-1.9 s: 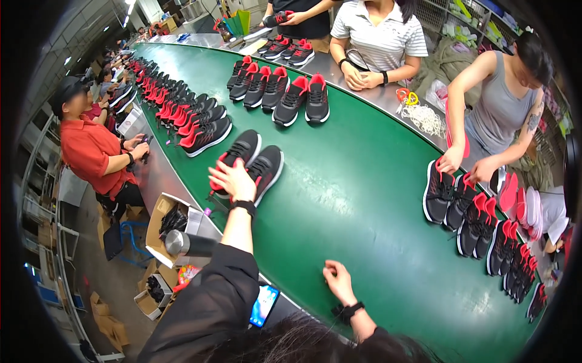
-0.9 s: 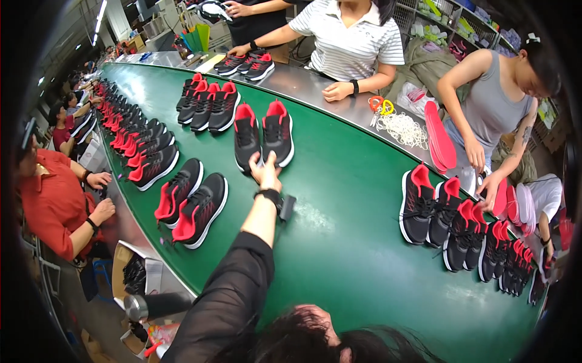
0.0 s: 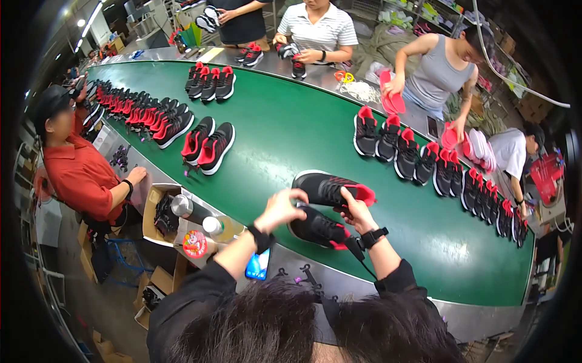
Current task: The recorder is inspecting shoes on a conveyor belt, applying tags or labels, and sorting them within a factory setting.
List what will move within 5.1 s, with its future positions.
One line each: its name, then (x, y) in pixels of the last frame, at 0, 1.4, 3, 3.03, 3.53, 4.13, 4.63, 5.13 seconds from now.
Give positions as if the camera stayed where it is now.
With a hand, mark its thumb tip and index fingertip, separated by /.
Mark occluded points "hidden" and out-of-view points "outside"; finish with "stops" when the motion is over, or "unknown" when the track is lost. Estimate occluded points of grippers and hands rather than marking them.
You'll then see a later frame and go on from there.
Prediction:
black and red sneaker: (331, 190) (399, 239) (447, 280) (447, 280) (447, 280) (447, 280) (392, 239) (361, 216)
black and red sneaker: (318, 228) (347, 222) (382, 240) (382, 241) (400, 267) (409, 276) (382, 244) (366, 237)
blue thread snips: hidden (419, 303) (412, 302) (411, 301) (420, 287) (424, 294) (420, 297) (425, 313)
left hand: (305, 216)/(306, 204) (321, 252)/(320, 226) (363, 267)/(349, 240) (365, 270)/(350, 242) (376, 296)/(366, 264) (388, 308)/(378, 273) (364, 256)/(358, 242) (341, 255)/(348, 239)
right hand: (342, 190)/(340, 203) (382, 260)/(388, 238) (408, 305)/(412, 310) (409, 306)/(412, 309) (418, 289)/(418, 292) (426, 294)/(421, 301) (433, 285)/(421, 297) (431, 314)/(416, 322)

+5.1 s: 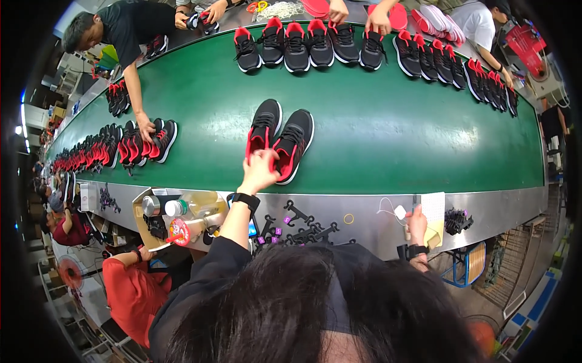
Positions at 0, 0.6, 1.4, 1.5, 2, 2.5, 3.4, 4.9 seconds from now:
black and red sneaker: (264, 130) (242, 127) (135, 140) stops
black and red sneaker: (293, 145) (271, 139) (150, 140) stops
black and red sneaker: (246, 50) (246, 50) (246, 50) (246, 50) (229, 47) (241, 130) (332, 143) (413, 189)
black and red sneaker: (272, 42) (272, 42) (272, 42) (272, 42) (257, 39) (275, 113) (305, 125) (345, 203)
blue thread snips: (415, 203) hidden hidden hidden hidden hidden hidden (451, 215)
left hand: (274, 175)/(274, 156) (248, 170)/(249, 157) (205, 109)/(193, 103) (217, 99)/(208, 90) (260, 56)/(239, 61) (289, 150)/(267, 153) (291, 155)/(279, 153) (317, 235)/(309, 216)
right hand: (418, 204)/(406, 217) (449, 212)/(437, 225) (409, 152)/(411, 150) (382, 131)/(384, 128) (323, 113)/(324, 110) (299, 131)/(302, 117) (340, 145)/(334, 138) (415, 217)/(430, 196)

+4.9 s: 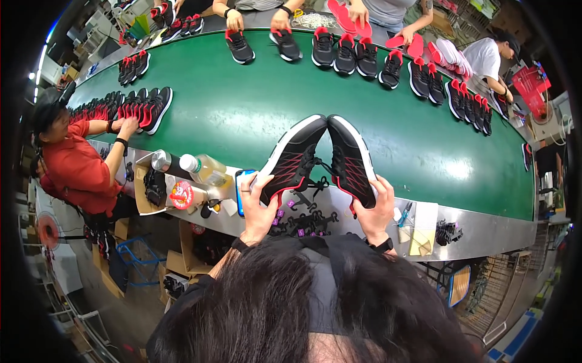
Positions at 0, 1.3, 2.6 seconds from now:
black and red sneaker: (351, 163) (283, 101) (192, 73)
black and red sneaker: (291, 160) (257, 105) (175, 67)
left hand: (275, 196)/(270, 177) (298, 157)/(287, 139) (219, 111)/(210, 95)
right hand: (361, 198)/(373, 179) (320, 178)/(321, 181) (332, 189)/(330, 193)

